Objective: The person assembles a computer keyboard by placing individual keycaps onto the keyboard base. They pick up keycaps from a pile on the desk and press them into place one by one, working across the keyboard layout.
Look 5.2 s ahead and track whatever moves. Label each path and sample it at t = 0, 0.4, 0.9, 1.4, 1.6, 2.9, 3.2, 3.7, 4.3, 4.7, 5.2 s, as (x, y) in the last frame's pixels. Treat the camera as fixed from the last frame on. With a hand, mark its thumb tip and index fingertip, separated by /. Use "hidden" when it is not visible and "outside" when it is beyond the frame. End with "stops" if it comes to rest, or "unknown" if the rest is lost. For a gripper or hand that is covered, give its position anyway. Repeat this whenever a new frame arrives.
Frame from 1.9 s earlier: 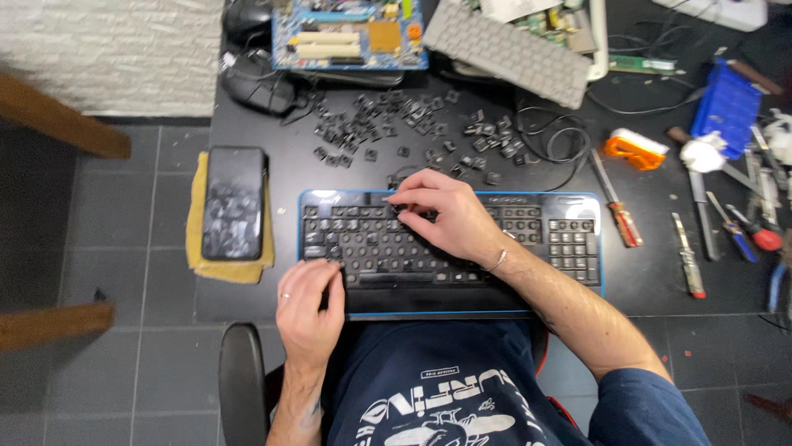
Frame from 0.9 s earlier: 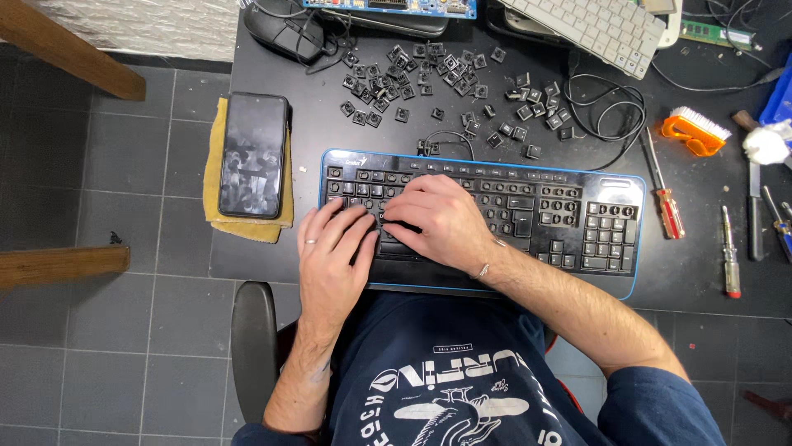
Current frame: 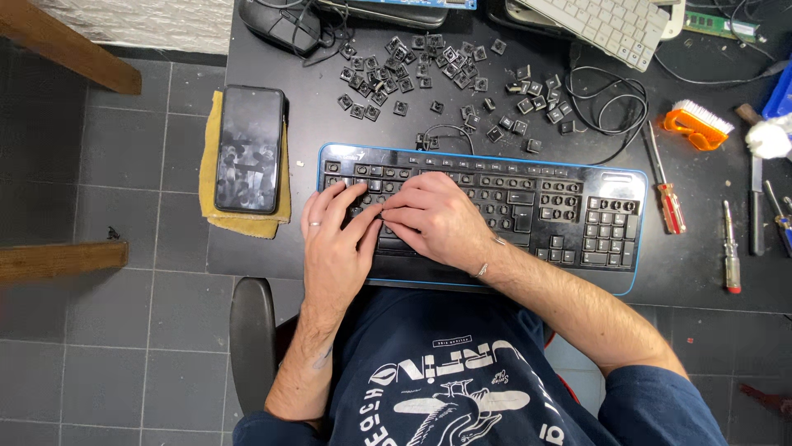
black keycap: (381, 216) (381, 216) (384, 217) (394, 228) stops
black keycap: hidden hidden hidden hidden hidden (542, 105) (543, 105) (478, 142) (374, 214) stops
left hand: (377, 218)/(380, 205) (378, 219)/(380, 208) (378, 217)/(380, 209) (341, 222)/(338, 199) (342, 222)/(337, 196) (333, 217)/(326, 191) (333, 217)/(327, 191) (334, 218)/(326, 196) (345, 219)/(348, 208) (370, 223)/(369, 210) (378, 218)/(379, 195)
right hand: (386, 217)/(386, 219) (386, 221)/(388, 220) (386, 223)/(398, 226) (407, 278)/(406, 240) (413, 280)/(413, 239) (540, 112)/(541, 94) (541, 110)/(542, 102) (475, 145)/(479, 146) (378, 217)/(378, 216) (387, 218)/(382, 221) (389, 220)/(385, 220)

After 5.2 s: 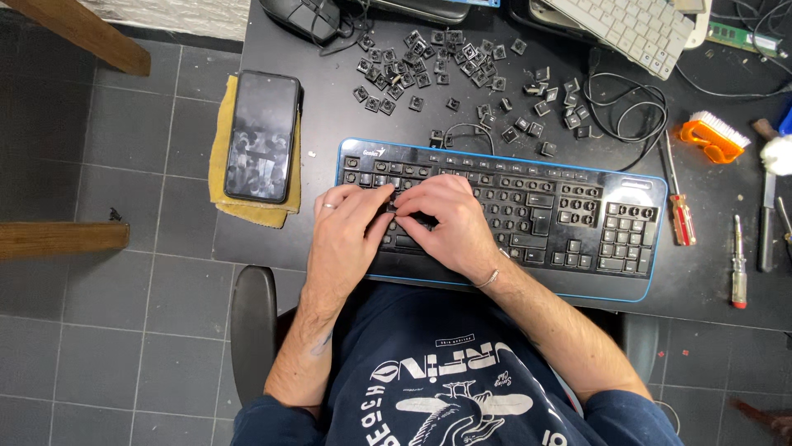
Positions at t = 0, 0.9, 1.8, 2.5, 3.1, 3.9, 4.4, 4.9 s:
left hand: (388, 212)/(391, 188) (379, 219)/(381, 186) (380, 217)/(377, 177) (382, 215)/(379, 184) (383, 212)/(378, 201) (385, 224)/(382, 209) (399, 232)/(397, 210) (405, 228)/(403, 210)
right hand: (400, 214)/(396, 214) (396, 215)/(394, 211) (395, 212)/(390, 211) (391, 215)/(389, 209) (388, 226)/(390, 214) (410, 264)/(416, 239) (428, 259)/(429, 239) (439, 239)/(441, 223)

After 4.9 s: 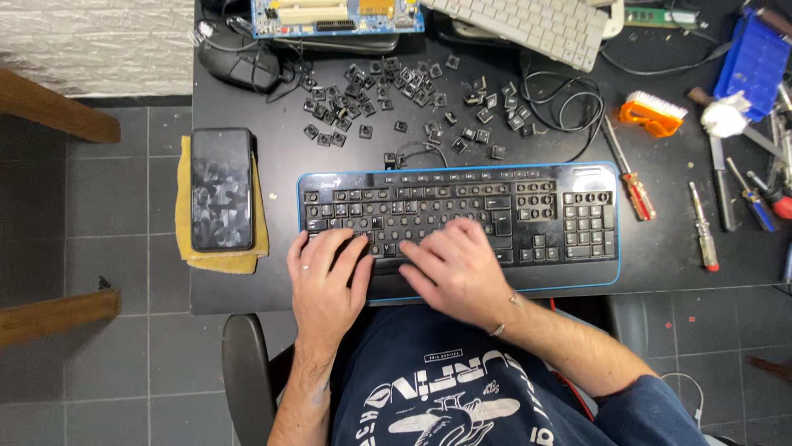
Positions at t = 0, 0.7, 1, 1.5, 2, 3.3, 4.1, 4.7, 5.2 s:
black keycap: hidden hidden hidden hidden (336, 121) (439, 241) (435, 244) (433, 239) (407, 222)
left hand: (371, 254)/(367, 237) (350, 252)/(360, 240) (349, 250)/(357, 239) (348, 252)/(356, 242) (350, 251)/(357, 241) (390, 256)/(382, 225) (399, 252)/(385, 223) (407, 253)/(394, 223) (407, 248)/(401, 223)
right hand: (403, 259)/(402, 244) (374, 120)/(366, 118) (351, 118)/(330, 107) (350, 120)/(335, 117) (345, 122)/(336, 120) (441, 248)/(435, 233) (432, 248)/(429, 238) (434, 243)/(430, 239) (413, 224)/(409, 226)

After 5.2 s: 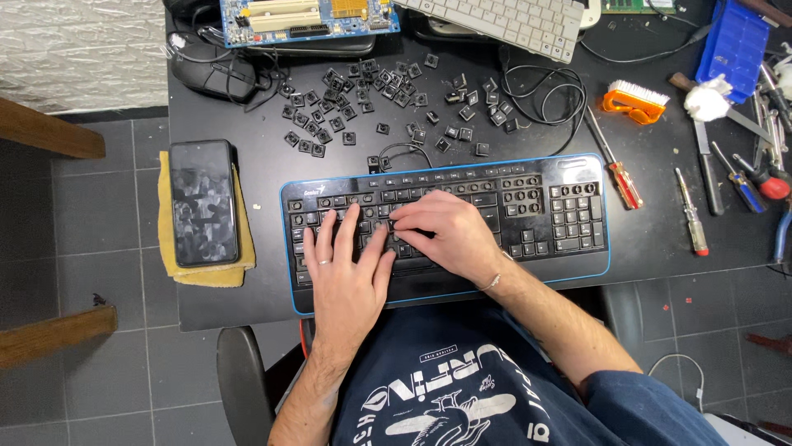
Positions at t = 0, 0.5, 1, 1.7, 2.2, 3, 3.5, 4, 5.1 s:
left hand: (394, 251)/(387, 227) (388, 247)/(388, 223) (389, 248)/(386, 222) (387, 249)/(386, 223) (387, 246)/(386, 222) (389, 249)/(383, 224) (340, 253)/(331, 232) (353, 253)/(344, 236) (344, 252)/(339, 237)
right hand: (399, 227)/(394, 229) (399, 225)/(393, 225) (397, 225)/(391, 223) (396, 223)/(392, 223) (395, 225)/(391, 222) (393, 241)/(390, 224) (389, 249)/(389, 225) (424, 205)/(421, 185) (462, 106)/(457, 94)

